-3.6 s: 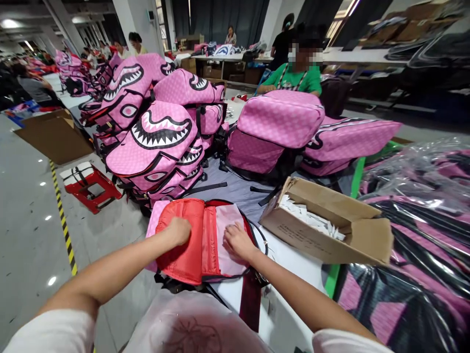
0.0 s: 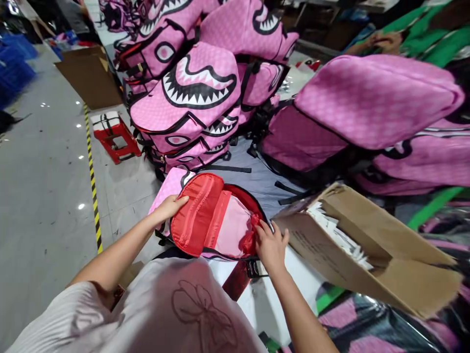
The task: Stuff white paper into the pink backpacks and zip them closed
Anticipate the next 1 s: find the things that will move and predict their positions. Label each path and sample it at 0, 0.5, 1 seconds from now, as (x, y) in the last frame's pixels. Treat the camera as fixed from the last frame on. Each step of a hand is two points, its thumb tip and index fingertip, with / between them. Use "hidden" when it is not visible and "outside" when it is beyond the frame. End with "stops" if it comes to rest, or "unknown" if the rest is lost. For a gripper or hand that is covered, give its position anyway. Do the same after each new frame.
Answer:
left hand: (194, 194)/(191, 200) (194, 190)/(198, 199) (194, 186)/(199, 194)
right hand: (256, 232)/(253, 224) (212, 242)/(210, 232) (196, 240)/(193, 243)

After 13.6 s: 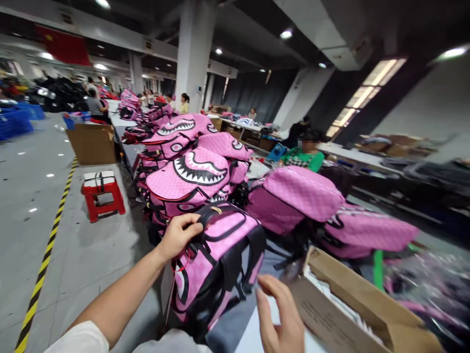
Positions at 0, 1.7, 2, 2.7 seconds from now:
pink shark-mouth backpack: (217, 263) (245, 248) (241, 256) (252, 256)
left hand: (207, 226)/(205, 233) (244, 263)/(228, 234) (235, 260)/(220, 238) (265, 218)/(281, 213)

